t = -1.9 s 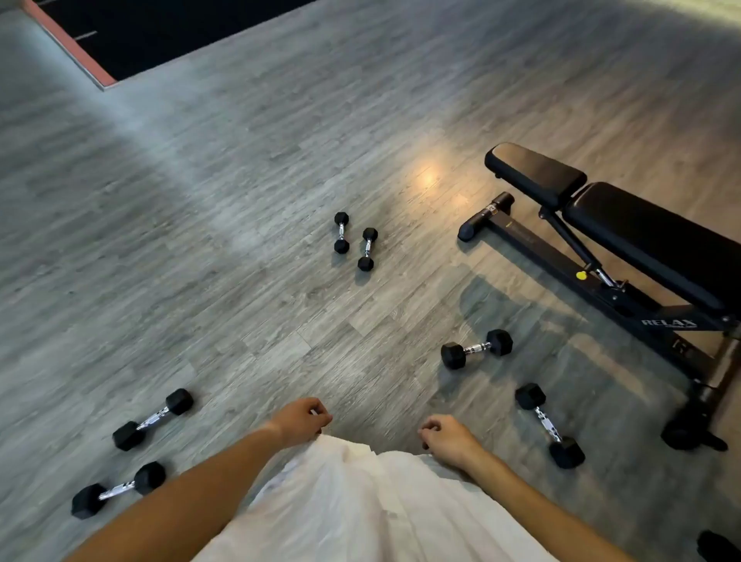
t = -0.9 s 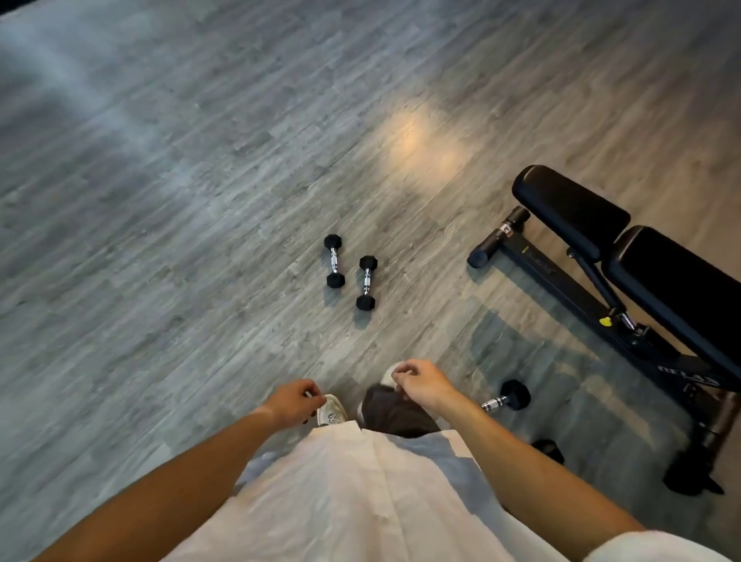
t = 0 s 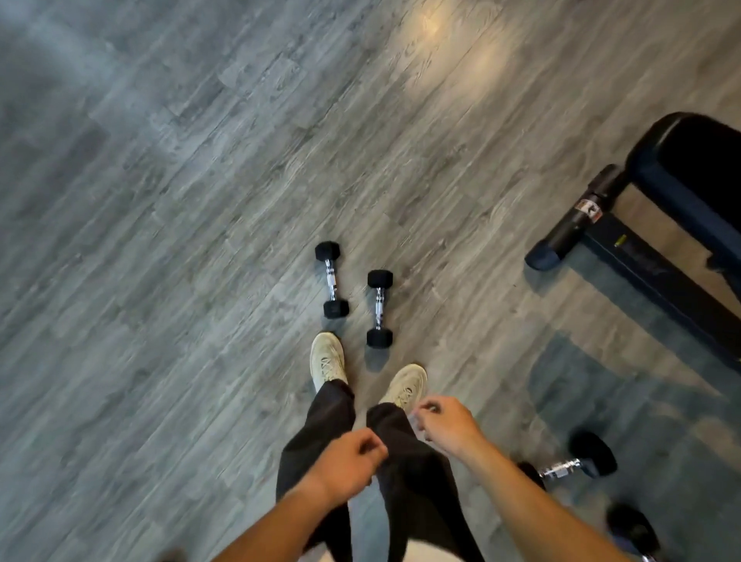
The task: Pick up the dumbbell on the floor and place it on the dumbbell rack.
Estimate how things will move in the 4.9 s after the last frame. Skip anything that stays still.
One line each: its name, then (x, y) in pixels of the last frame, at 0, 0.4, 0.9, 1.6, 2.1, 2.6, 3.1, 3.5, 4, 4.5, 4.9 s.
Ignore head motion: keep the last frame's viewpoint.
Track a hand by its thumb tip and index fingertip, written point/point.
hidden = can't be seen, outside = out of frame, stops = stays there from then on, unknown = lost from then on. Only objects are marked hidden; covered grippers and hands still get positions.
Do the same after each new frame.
small black hex dumbbell: (380, 308) (380, 308) (383, 311) (522, 395) outside outside outside outside outside outside outside
left hand: (383, 443)/(384, 453) (377, 361)/(380, 361) (377, 341)/(374, 337) (436, 431)/(438, 381) outside outside outside outside outside outside outside
right hand: (413, 405)/(408, 412) (387, 325)/(384, 326) (377, 304)/(380, 305) (510, 378)/(514, 380) outside outside outside outside outside outside outside

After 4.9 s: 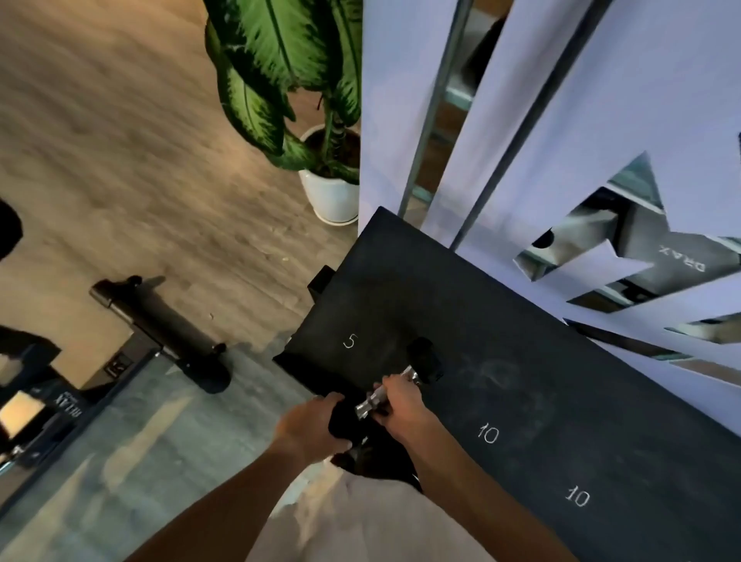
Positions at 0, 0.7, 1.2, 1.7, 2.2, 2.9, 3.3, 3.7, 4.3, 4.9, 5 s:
small black hex dumbbell: (387, 393) (373, 365) (366, 355) stops
left hand: (351, 438)/(343, 393) (345, 410)/(335, 390) (314, 463)/(309, 451) outside outside outside unknown
right hand: (382, 382)/(380, 379) (370, 356)/(373, 355) (341, 420)/(334, 427) outside outside outside outside outside outside outside outside

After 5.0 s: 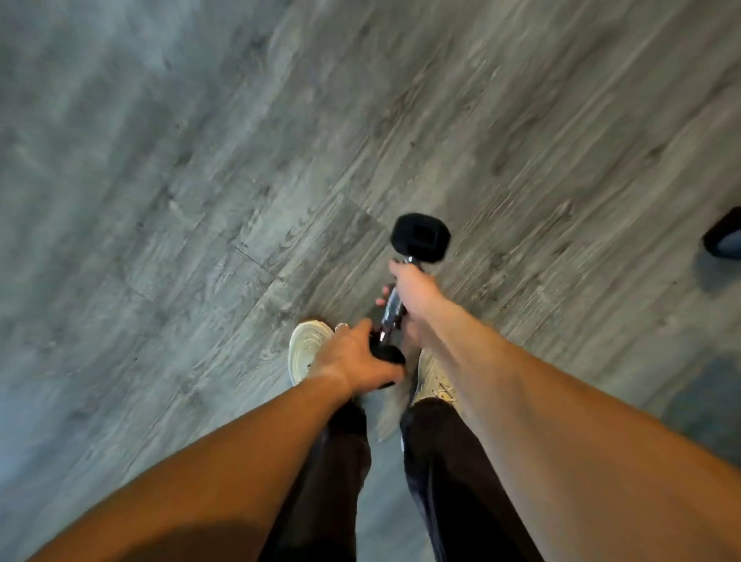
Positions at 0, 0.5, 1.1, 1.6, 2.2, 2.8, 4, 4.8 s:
small black hex dumbbell: (399, 299) hidden hidden hidden hidden hidden outside outside

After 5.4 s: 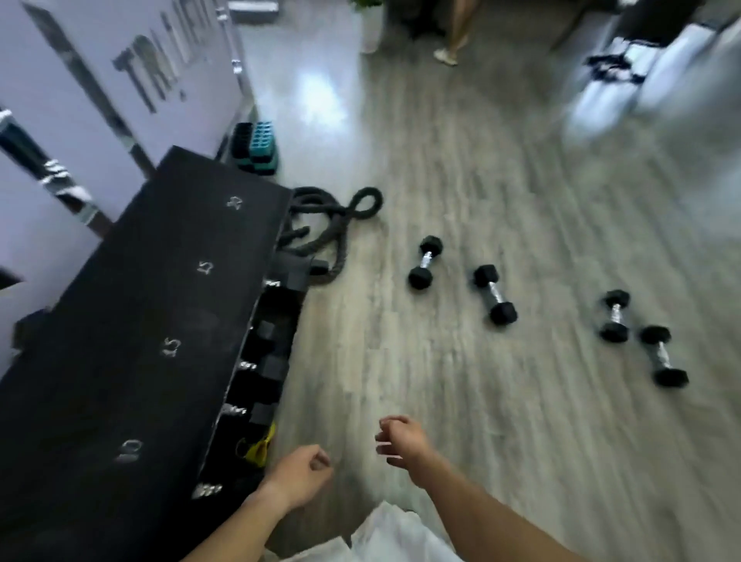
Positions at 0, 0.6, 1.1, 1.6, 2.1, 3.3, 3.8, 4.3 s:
large black hex dumbbell: (494, 294) (494, 294) (494, 294) (494, 294) (494, 294) (525, 258) (519, 195) (429, 197)
left hand: (333, 470)/(330, 471) (506, 361)/(509, 358) (545, 273)/(543, 272) (564, 234)/(563, 234) (558, 266)/(558, 263) (544, 274)/(522, 280) (531, 224)/(508, 223) (431, 226)/(400, 231)
right hand: (385, 429)/(377, 428) (572, 364)/(567, 359) (590, 262)/(586, 259) (587, 226)/(584, 221) (545, 249)/(542, 247) (513, 265)/(515, 261) (505, 206)/(510, 199) (411, 213)/(416, 205)

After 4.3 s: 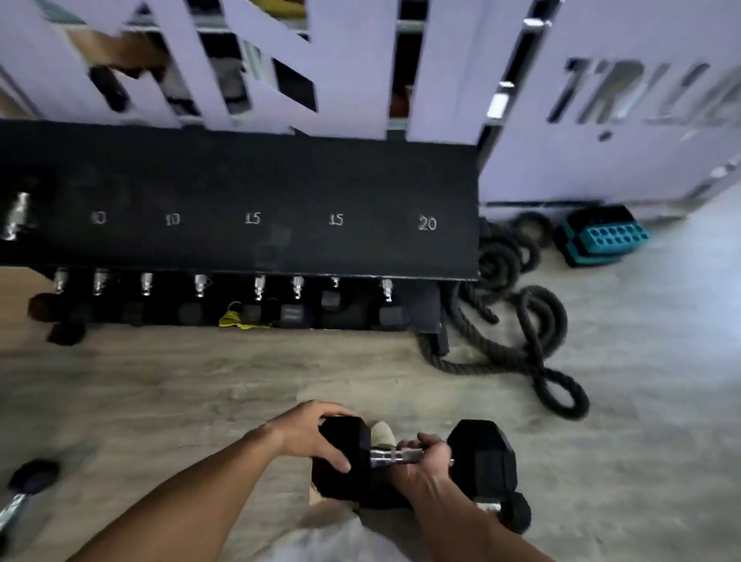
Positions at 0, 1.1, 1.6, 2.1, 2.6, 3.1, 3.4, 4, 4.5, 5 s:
large black hex dumbbell: (411, 459) (425, 211) (419, 223) (418, 217) stops
left hand: (348, 465)/(359, 414) (425, 227)/(401, 230) (426, 241)/(405, 242) (418, 243)/(409, 245) (419, 335)/(413, 333) (468, 488)/(462, 476) (514, 547)/(508, 535) outside/(534, 555) (475, 497)/(469, 482) (468, 510)/(470, 494)
right hand: (410, 433)/(417, 439) (413, 204)/(413, 203) (406, 211)/(408, 213) (424, 216)/(427, 216) (460, 347)/(456, 343) (506, 554)/(504, 545) outside outside (502, 496)/(492, 504) (495, 491)/(489, 493)

